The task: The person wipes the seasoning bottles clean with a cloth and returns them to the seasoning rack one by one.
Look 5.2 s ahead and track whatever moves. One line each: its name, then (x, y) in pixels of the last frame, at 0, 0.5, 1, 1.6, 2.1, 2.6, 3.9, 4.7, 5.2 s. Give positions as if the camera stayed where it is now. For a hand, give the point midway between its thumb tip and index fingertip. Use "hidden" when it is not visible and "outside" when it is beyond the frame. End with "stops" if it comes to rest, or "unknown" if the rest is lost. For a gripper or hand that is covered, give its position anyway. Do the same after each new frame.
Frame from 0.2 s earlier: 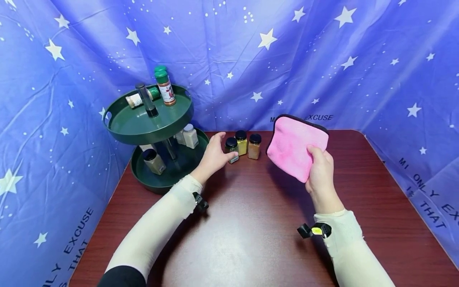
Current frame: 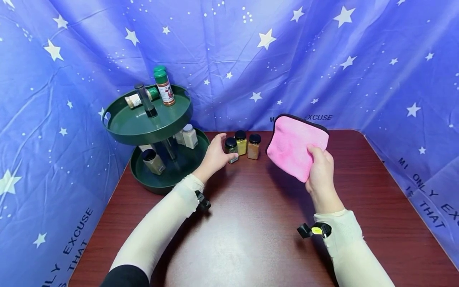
pink cloth with black trim: (296, 147) (296, 147) (295, 147) (295, 147) (288, 151) (279, 155) (241, 175) (242, 175) (239, 170)
black-lidded jar of green herbs: (232, 150) (232, 150) (232, 151) (240, 161) (242, 180) (245, 186) (245, 192) stops
left hand: (237, 144) (239, 147) (239, 150) (248, 160) (250, 180) (253, 186) (255, 185) stops
right hand: (314, 145) (314, 145) (313, 145) (312, 145) (304, 149) (294, 153) (261, 186) (261, 184) (248, 181)

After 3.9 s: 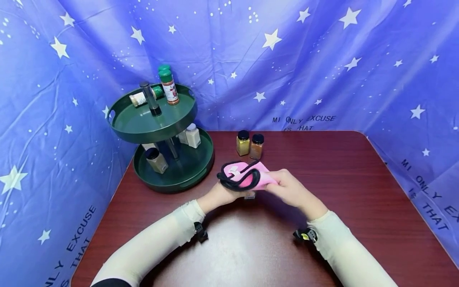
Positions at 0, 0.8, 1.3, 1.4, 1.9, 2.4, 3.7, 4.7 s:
pink cloth with black trim: (245, 175) (246, 174) (243, 169) (241, 173) (263, 175) (266, 172) (264, 175) (271, 173)
right hand: (265, 186) (265, 184) (252, 181) (254, 183) (275, 180) (276, 170) (278, 172) (287, 170)

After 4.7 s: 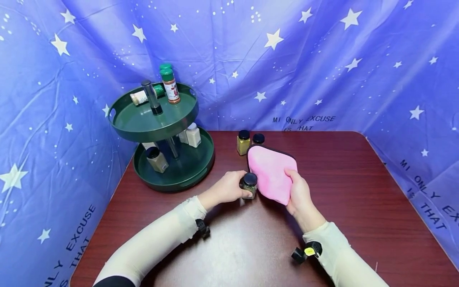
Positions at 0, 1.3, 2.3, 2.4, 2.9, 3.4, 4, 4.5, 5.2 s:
pink cloth with black trim: (272, 173) (263, 180) (265, 169) (264, 170) (267, 173) (272, 170) (274, 167) (265, 170) (266, 170)
right hand: (288, 170) (275, 179) (282, 165) (280, 169) (282, 172) (291, 166) (292, 164) (279, 169) (280, 170)

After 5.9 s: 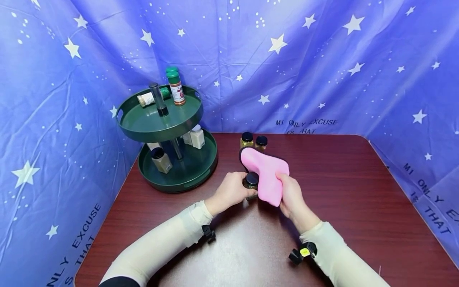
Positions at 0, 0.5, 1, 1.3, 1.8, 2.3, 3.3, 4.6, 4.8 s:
right hand: (279, 175) (287, 169) (294, 169) (294, 169) (294, 170) (286, 173) (280, 180) (289, 173) (291, 173)

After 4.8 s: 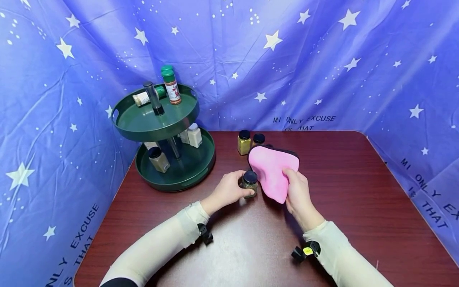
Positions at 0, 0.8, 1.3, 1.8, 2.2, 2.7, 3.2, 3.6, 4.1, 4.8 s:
pink cloth with black trim: (273, 171) (271, 172) (267, 175) (259, 186) (270, 174) (260, 187) (271, 177) (263, 184) (267, 178) (272, 177)
black-lidded jar of green herbs: (249, 184) (247, 172) (246, 174) (243, 169) (244, 175) (245, 170) (248, 177) (247, 170) (234, 163) (223, 158)
left hand: (258, 186) (258, 173) (256, 174) (252, 169) (252, 175) (255, 171) (258, 177) (257, 172) (244, 164) (233, 158)
right hand: (288, 170) (283, 172) (275, 172) (273, 180) (282, 174) (272, 183) (284, 176) (273, 183) (284, 178) (286, 178)

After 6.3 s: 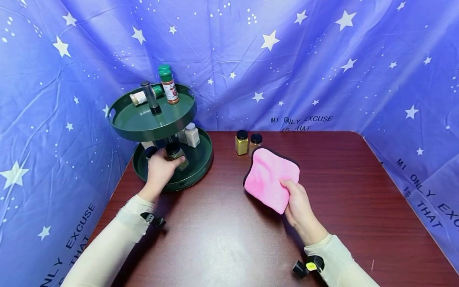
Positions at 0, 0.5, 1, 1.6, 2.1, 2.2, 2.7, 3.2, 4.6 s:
pink cloth with black trim: (271, 179) (273, 180) (273, 181) (274, 179) (275, 179) (275, 179) (277, 179) stops
black-lidded jar of green herbs: (176, 156) (169, 161) (166, 164) stops
left hand: (183, 158) (176, 163) (172, 166) (170, 165) (171, 163) (171, 162) (169, 151) (190, 145) (237, 141)
right hand: (286, 180) (287, 180) (288, 181) (289, 180) (290, 179) (290, 179) (292, 180) (296, 180) (296, 180)

